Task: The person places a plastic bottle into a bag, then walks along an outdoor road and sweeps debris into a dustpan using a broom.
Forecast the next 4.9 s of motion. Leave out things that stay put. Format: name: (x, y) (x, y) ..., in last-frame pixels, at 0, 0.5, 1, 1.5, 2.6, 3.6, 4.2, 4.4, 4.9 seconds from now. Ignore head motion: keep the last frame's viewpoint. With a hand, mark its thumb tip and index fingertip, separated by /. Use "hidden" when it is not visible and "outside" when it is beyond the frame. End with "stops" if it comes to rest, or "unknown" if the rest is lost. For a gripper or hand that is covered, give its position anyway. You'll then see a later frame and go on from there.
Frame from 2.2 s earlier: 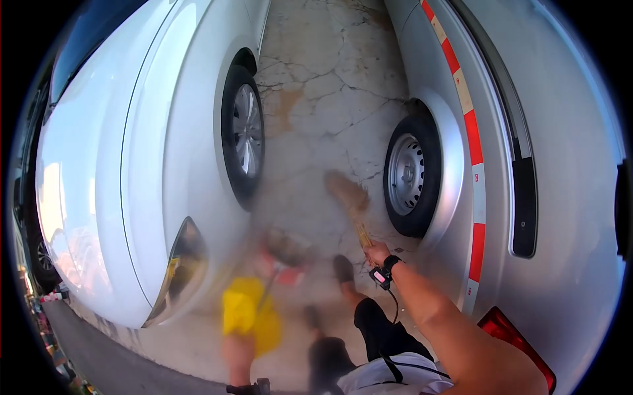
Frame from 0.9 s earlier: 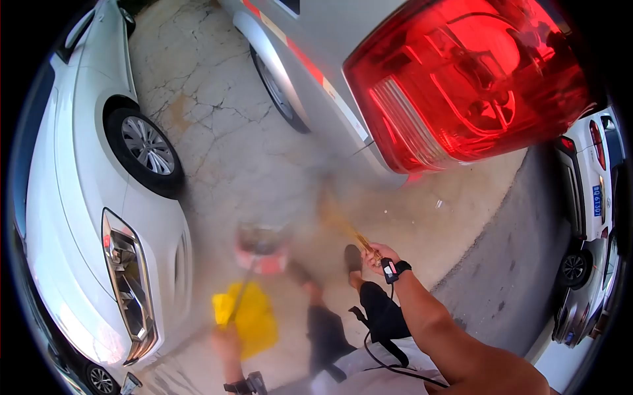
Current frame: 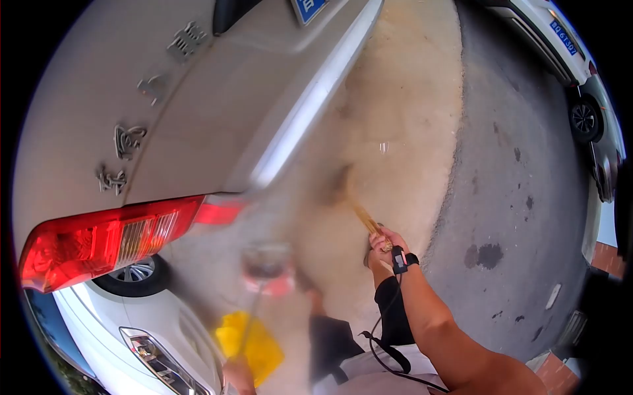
straw broom: (354, 202) (390, 190) (437, 134) (435, 176) (464, 207) (491, 123) (479, 121) (484, 101) (500, 92)
red and white long-handled dustpan: (269, 270) (340, 222) (403, 168) hidden (415, 172) (502, 109) (496, 100) (492, 91) (482, 62)
yellow plastic bag: (249, 345) (309, 290) (363, 197) hidden (369, 179) (490, 103) (480, 89) (476, 84) (470, 55)
left hand: (242, 355)/(241, 357) (291, 307)/(282, 308) (372, 223)/(358, 222) unknown
right hand: (380, 226)/(371, 231) (416, 219)/(411, 221) (446, 173)/(444, 170) (460, 226)/(459, 216) (470, 267)/(466, 259) (492, 144)/(488, 145) (490, 149)/(484, 150) (507, 143)/(499, 141) (506, 108)/(505, 109)

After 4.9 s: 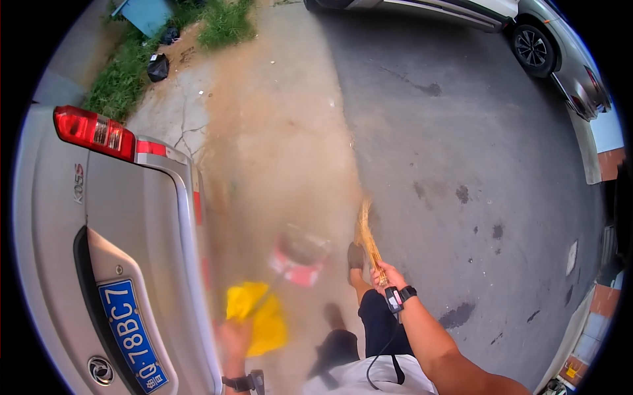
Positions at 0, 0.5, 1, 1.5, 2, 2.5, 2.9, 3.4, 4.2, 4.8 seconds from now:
straw broom: (366, 232) (346, 131) (322, 160) (313, 72) (325, 59) (316, 66) (307, 89) (300, 110) (283, 120) (299, 119)
red and white long-handled dustpan: (300, 256) (274, 189) (252, 155) (250, 119) (289, 61) (290, 61) (275, 70) (261, 80) (250, 99) (245, 107)
yellow plastic bag: (255, 316) (242, 253) (214, 214) (212, 161) (258, 79) (262, 80) (249, 91) (234, 102) (223, 126) (214, 142)
left hand: (247, 321)/(240, 323) (219, 265)/(215, 271) (197, 229)/(194, 235) (208, 173)/(203, 177) (260, 83)/(252, 89) (264, 82)/(257, 88) (253, 96)/(246, 102) (244, 105)/(238, 113) (226, 131)/(220, 139) (219, 149)/(215, 156)
right hand: (376, 261)/(374, 266) (358, 155)/(354, 160) (352, 162)/(353, 166) (342, 78)/(343, 83) (339, 72)/(339, 77) (345, 77)/(343, 82) (336, 98)/(334, 104) (328, 118)/(328, 123) (312, 122)/(315, 124) (315, 138)/(314, 143)

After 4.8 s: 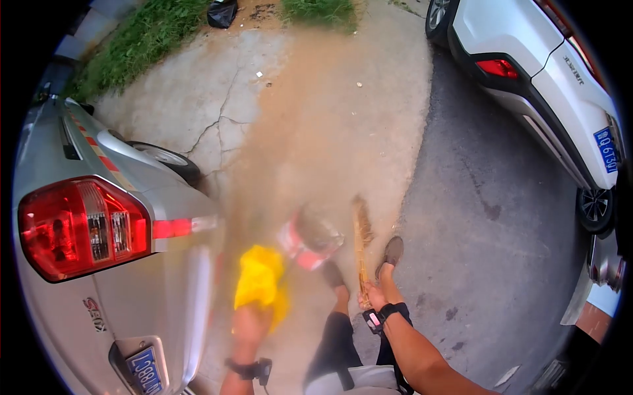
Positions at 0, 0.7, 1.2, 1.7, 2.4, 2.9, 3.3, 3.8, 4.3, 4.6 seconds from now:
straw broom: (361, 242) (396, 231) (450, 293) (454, 234) (446, 143) (381, 48) (321, 67) (261, 26) (302, 70) (275, 52)
red and white long-handled dustpan: (311, 238) (296, 253) (303, 266) (301, 235) (300, 191) (294, 77) (283, 59) (267, 60) (256, 66) (255, 69)
yellow plastic bag: (262, 283) (250, 283) (254, 303) (270, 291) (298, 270) (247, 119) (257, 89) (247, 90) (240, 96) (239, 100)
right hand: (365, 282)/(362, 284) (414, 295)/(412, 298) (446, 331)/(445, 336) unknown

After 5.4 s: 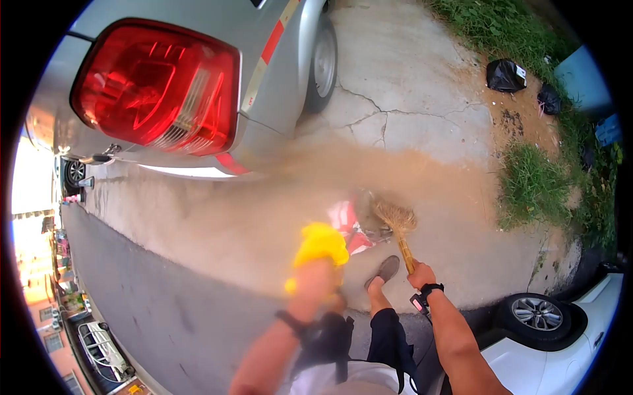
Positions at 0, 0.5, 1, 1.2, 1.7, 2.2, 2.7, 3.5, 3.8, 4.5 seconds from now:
straw broom: (400, 230) (349, 266) (309, 246) (303, 229) (277, 281) (353, 238) (283, 281) (249, 302) (224, 308) (202, 299)
red and white long-handled dustpan: (356, 223) (272, 262) (229, 298) (225, 292) (228, 286) (237, 280) (224, 293) (201, 327) (202, 354) outside
yellow plastic bag: (320, 252) (249, 291) (228, 342) (228, 338) (207, 312) (223, 319) (213, 319) (204, 343) (221, 380) outside
left hand: (340, 271)/(328, 271) (269, 324)/(265, 324) (237, 344)/(235, 347) (228, 334)/(226, 337) (218, 328)/(215, 328) (219, 326)/(217, 328) (219, 327)/(218, 329) (216, 352)/(219, 354) (228, 385)/(238, 387) outside
right hand: (413, 274)/(413, 264) (386, 331)/(387, 313) (338, 282)/(338, 273) (323, 268)/(324, 262) (316, 316)/(316, 302) (363, 275)/(363, 273) (314, 309)/(309, 295) (285, 328)/(284, 310) (248, 324)/(248, 317) (209, 297)/(212, 295)

